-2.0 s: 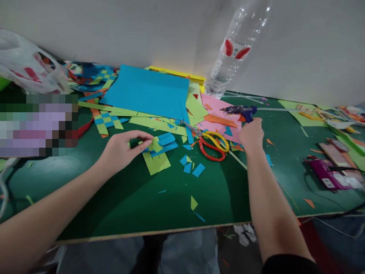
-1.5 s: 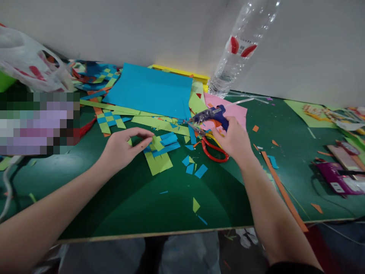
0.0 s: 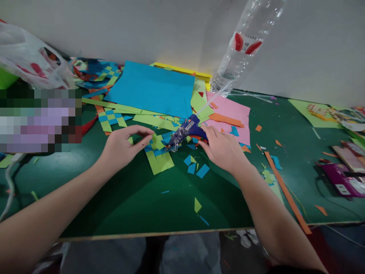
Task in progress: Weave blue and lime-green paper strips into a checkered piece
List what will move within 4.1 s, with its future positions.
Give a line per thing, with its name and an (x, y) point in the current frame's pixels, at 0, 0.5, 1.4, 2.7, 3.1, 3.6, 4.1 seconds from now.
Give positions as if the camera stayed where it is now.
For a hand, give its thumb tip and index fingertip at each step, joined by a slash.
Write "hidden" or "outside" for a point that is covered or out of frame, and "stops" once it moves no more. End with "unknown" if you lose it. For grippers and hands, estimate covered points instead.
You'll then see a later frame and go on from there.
dark blue hot glue gun: (188, 129) (187, 129) (189, 127) (186, 129) (186, 129) (192, 125) (224, 106)
left hand: (151, 137)/(153, 135) (151, 137)/(153, 135) (151, 137)/(152, 135) (152, 137)/(153, 136) (152, 137)/(152, 136) (152, 137)/(153, 135) (155, 143)/(159, 148)
right hand: (200, 140)/(200, 127) (200, 141)/(200, 127) (202, 140)/(202, 127) (200, 141)/(199, 128) (199, 142)/(199, 128) (204, 139)/(205, 123) (227, 123)/(234, 108)

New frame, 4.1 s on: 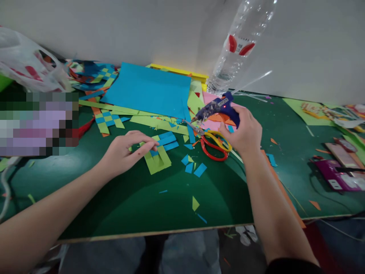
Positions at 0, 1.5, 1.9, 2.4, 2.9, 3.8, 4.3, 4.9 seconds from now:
dark blue hot glue gun: (220, 106) (239, 115) stops
scissors with red and yellow handles: (206, 137) (204, 135) (204, 133) (195, 140) (192, 146) (194, 148) (196, 149) (197, 151)
left hand: (153, 143)/(157, 148) (148, 137)/(150, 136) (150, 141)/(152, 139) (150, 142)/(153, 139) (154, 146)/(156, 147) stops
right hand: (223, 123)/(230, 108) (207, 143)/(217, 141) (209, 143)/(217, 140) (204, 150)/(200, 137) (201, 153)/(195, 141) (204, 155)/(197, 143) (207, 155)/(199, 145) (210, 157)/(202, 147)

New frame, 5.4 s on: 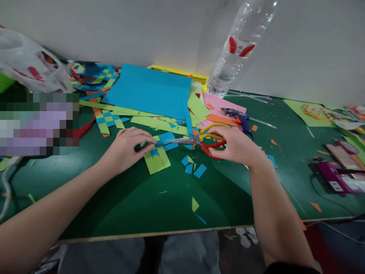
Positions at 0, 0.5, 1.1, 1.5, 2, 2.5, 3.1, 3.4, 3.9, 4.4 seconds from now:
scissors with red and yellow handles: (200, 141) (205, 129) (208, 125) (221, 119) (197, 135) (195, 137) (194, 138) (194, 137) (192, 135) (192, 135)
left hand: (154, 146)/(155, 144) (155, 147)/(152, 135) (157, 149)/(152, 137) (155, 153)/(152, 137) (157, 159)/(159, 143) (162, 162)/(163, 144) (163, 168)/(164, 147) stops
right hand: (211, 149)/(204, 137) (209, 138)/(212, 127) (210, 135)/(216, 126) (218, 128)/(227, 123) (201, 143)/(203, 134) (199, 145)/(204, 140) (197, 146)/(203, 141) (199, 139)/(203, 135) (184, 163)/(181, 150) (182, 167)/(177, 150)

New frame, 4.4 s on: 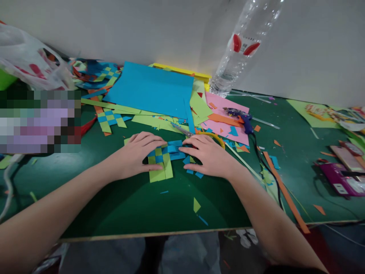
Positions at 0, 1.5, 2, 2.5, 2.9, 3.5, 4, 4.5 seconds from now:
dark blue hot glue gun: (242, 115) (242, 115) (242, 115) (242, 115) (242, 115) (251, 107) (213, 113) (191, 124)
left hand: (164, 167)/(166, 145) (159, 154)/(171, 144) (156, 150)/(163, 153) (153, 148)/(160, 150) (154, 148)/(158, 149) (154, 148)/(157, 150) (152, 147)/(157, 150) (150, 146)/(158, 149)
right hand: (183, 167)/(179, 149) (181, 167)/(171, 148) (179, 170)/(168, 150) (234, 119)/(229, 113) (243, 126)/(249, 123) (255, 121)/(256, 115) (219, 123)/(224, 115) (199, 134)/(203, 122)

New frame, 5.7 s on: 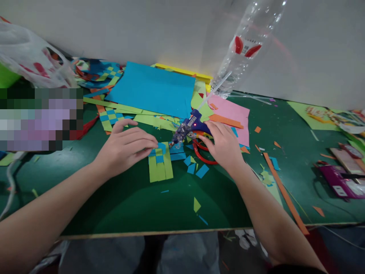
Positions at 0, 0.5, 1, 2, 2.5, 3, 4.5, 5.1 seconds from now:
dark blue hot glue gun: (190, 124) (189, 126) (190, 125) (196, 124) (216, 112) (240, 106) (241, 113) (241, 113)
left hand: (153, 145)/(156, 148) (153, 146)/(157, 148) (153, 146)/(158, 149) (154, 147)/(158, 149) (155, 147)/(158, 148) (152, 145)/(161, 144) (151, 142)/(157, 141) (158, 152)/(158, 143)
right hand: (200, 135)/(200, 123) (198, 136)/(199, 125) (200, 135)/(201, 124) (204, 135)/(206, 122) (220, 126)/(226, 113) (238, 118)/(248, 113) (226, 127)/(225, 124) (203, 149)/(206, 143)

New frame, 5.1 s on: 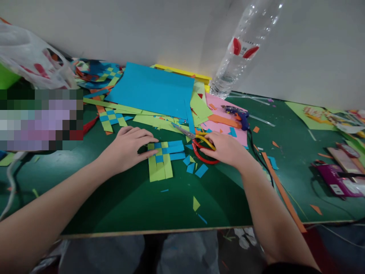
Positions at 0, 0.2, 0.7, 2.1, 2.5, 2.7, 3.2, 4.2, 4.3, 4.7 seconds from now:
scissors with red and yellow handles: (197, 138) (197, 137) (200, 137) (199, 147) (196, 149) (198, 149) (205, 130) (206, 133) stops
blue and lime-green woven paper piece: (162, 157) (162, 157) (161, 156) (161, 155) (161, 155) (161, 155) (162, 155) (165, 155) (165, 155) (171, 156)
left hand: (158, 152)/(157, 143) (160, 160)/(159, 145) (159, 159)/(159, 144) (158, 158)/(157, 145) (159, 158)/(158, 145) (159, 159)/(158, 145) (148, 143)/(153, 137) (153, 152)/(154, 144) (153, 154)/(154, 144) (159, 158)/(160, 143)
right hand: (202, 148)/(205, 142) (203, 148)/(208, 143) (211, 149)/(206, 136) (214, 153)/(206, 144) (211, 155)/(200, 144) (213, 154)/(204, 145) (215, 139)/(214, 128) (211, 137)/(211, 128) (204, 135)/(204, 127) (174, 161)/(167, 149)

